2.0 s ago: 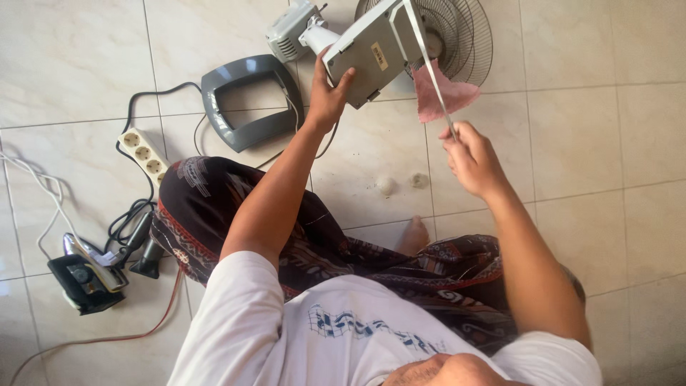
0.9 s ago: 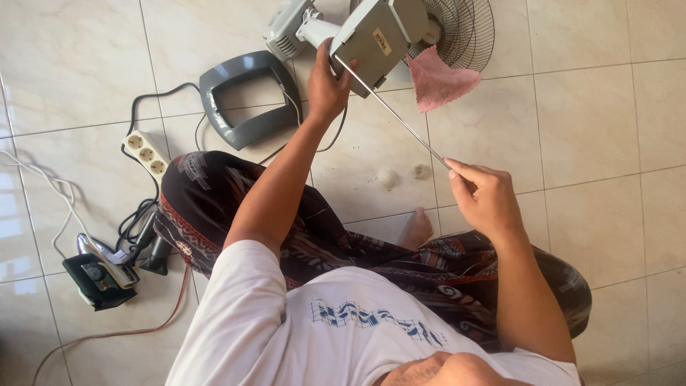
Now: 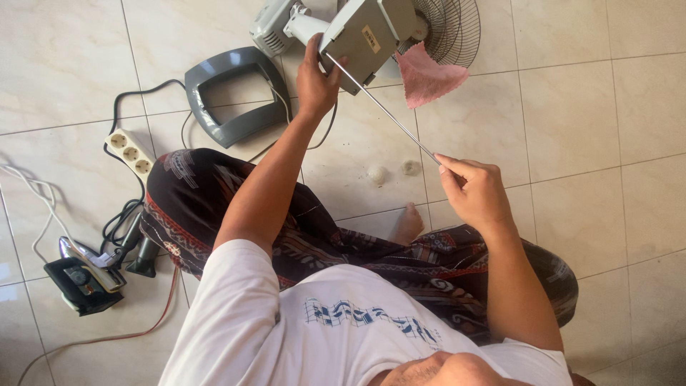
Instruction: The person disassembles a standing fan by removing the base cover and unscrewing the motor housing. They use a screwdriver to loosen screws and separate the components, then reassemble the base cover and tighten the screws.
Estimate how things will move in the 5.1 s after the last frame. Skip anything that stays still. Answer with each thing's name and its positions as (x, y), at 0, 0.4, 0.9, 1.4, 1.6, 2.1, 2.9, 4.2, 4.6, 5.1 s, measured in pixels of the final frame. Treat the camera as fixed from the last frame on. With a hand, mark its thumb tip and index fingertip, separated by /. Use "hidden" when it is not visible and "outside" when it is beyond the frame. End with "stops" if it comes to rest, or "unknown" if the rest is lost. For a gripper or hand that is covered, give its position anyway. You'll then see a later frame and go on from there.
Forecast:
gray and white fan body: (343, 35) (342, 35) (343, 37) (354, 39) (351, 42) (348, 47) (345, 46) (346, 50) stops
long red-handled screwdriver: (394, 119) (394, 120) (397, 117) (415, 119) (407, 121) (387, 127) (393, 133) (389, 134) (391, 129) (399, 131)
left hand: (344, 59)/(322, 33) (345, 59)/(323, 33) (346, 60)/(326, 37) (353, 69)/(336, 41) (349, 71)/(331, 46) (343, 77)/(330, 53) (348, 76)/(332, 52) (349, 76)/(336, 54) stops
right hand: (442, 169)/(436, 153) (442, 168)/(436, 154) (448, 163)/(444, 149) (461, 158)/(462, 151) (451, 162)/(451, 165) (423, 174)/(425, 162) (437, 180)/(432, 164) (426, 180)/(426, 172) (434, 182)/(433, 165) (452, 170)/(440, 176)

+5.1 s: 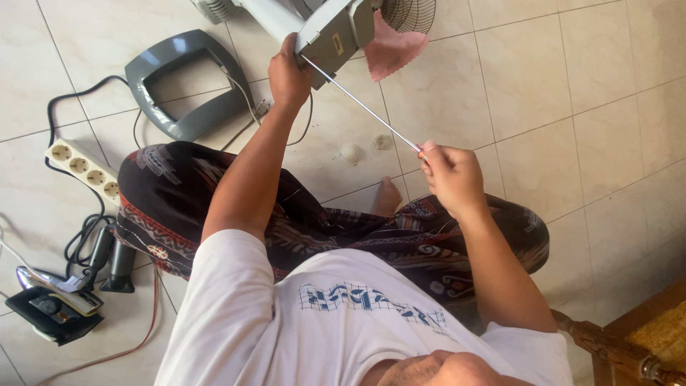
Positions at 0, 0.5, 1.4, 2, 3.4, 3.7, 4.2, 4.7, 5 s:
right hand: (427, 147)/(416, 155) (409, 161)/(413, 145) (414, 160)/(414, 142) (416, 156)/(412, 139) (420, 141)/(410, 150) (412, 147)/(421, 139) (422, 144)/(410, 133) (421, 151)/(415, 134) (414, 140)/(423, 142)

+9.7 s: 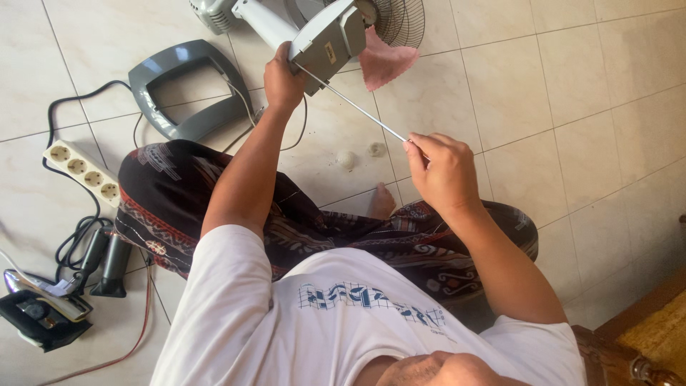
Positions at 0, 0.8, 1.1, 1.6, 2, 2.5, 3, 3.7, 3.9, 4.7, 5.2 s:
long red-handled screwdriver: (366, 112) (366, 112) (366, 109) (380, 106) (373, 111) (364, 109) (368, 107) (370, 110) (371, 110) (355, 130) (323, 140)
right hand: (407, 142)/(410, 136) (404, 142)/(413, 127) (406, 146)/(405, 137) (406, 147)/(406, 139) (409, 143)/(408, 136) (406, 145)/(405, 137) (412, 145)/(411, 134) (407, 142)/(414, 143) (409, 147)/(413, 137) (362, 150)/(364, 147) (327, 154)/(334, 155)

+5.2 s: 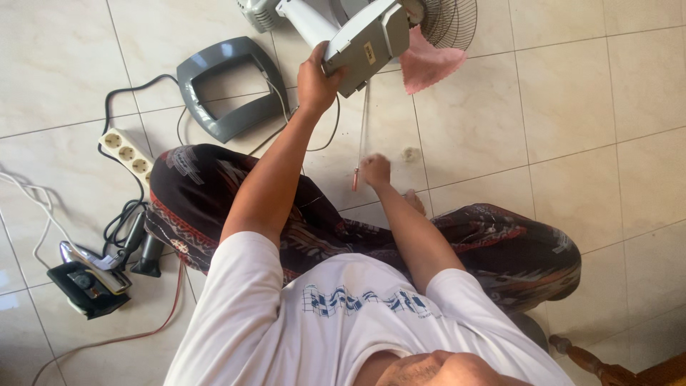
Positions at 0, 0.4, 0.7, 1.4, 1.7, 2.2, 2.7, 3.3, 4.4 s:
gray and white fan body: (340, 39) (343, 37) (340, 37) (341, 37) (341, 36) (340, 38) (342, 38) (341, 44) (341, 53)
right hand: (360, 154)/(367, 156) (336, 69)/(344, 73) (329, 58)/(338, 70) (333, 65)/(338, 68) (334, 66)/(338, 68) (333, 67)/(338, 68) (333, 63)/(335, 67) (374, 86)/(376, 82) (390, 141)/(385, 146)

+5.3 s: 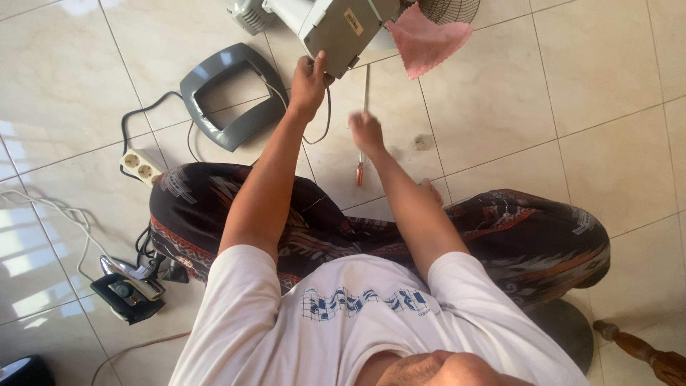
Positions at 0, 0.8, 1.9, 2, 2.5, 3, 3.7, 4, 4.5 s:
gray and white fan body: (324, 24) (315, 4) (318, 20) (317, 21) (320, 25) (330, 26) stops
long red-handled screwdriver: (366, 109) (368, 124) (402, 126) (404, 125) (402, 126) (412, 129) (398, 119) (401, 130) (399, 121)
left hand: (322, 49)/(324, 59) (320, 43)/(323, 56) (334, 63)/(327, 59) (334, 64)/(327, 59) (335, 64)/(327, 61) (343, 74)/(334, 73) (332, 68)/(329, 79) (332, 65)/(329, 73) (328, 63)/(326, 71)
right hand: (348, 115)/(349, 115) (363, 167)/(370, 155) (447, 168)/(442, 164) (447, 167)/(442, 164) (445, 168)/(439, 165) (460, 164)/(448, 151) (455, 163)/(442, 141) (444, 168)/(429, 149) (444, 160)/(447, 149)

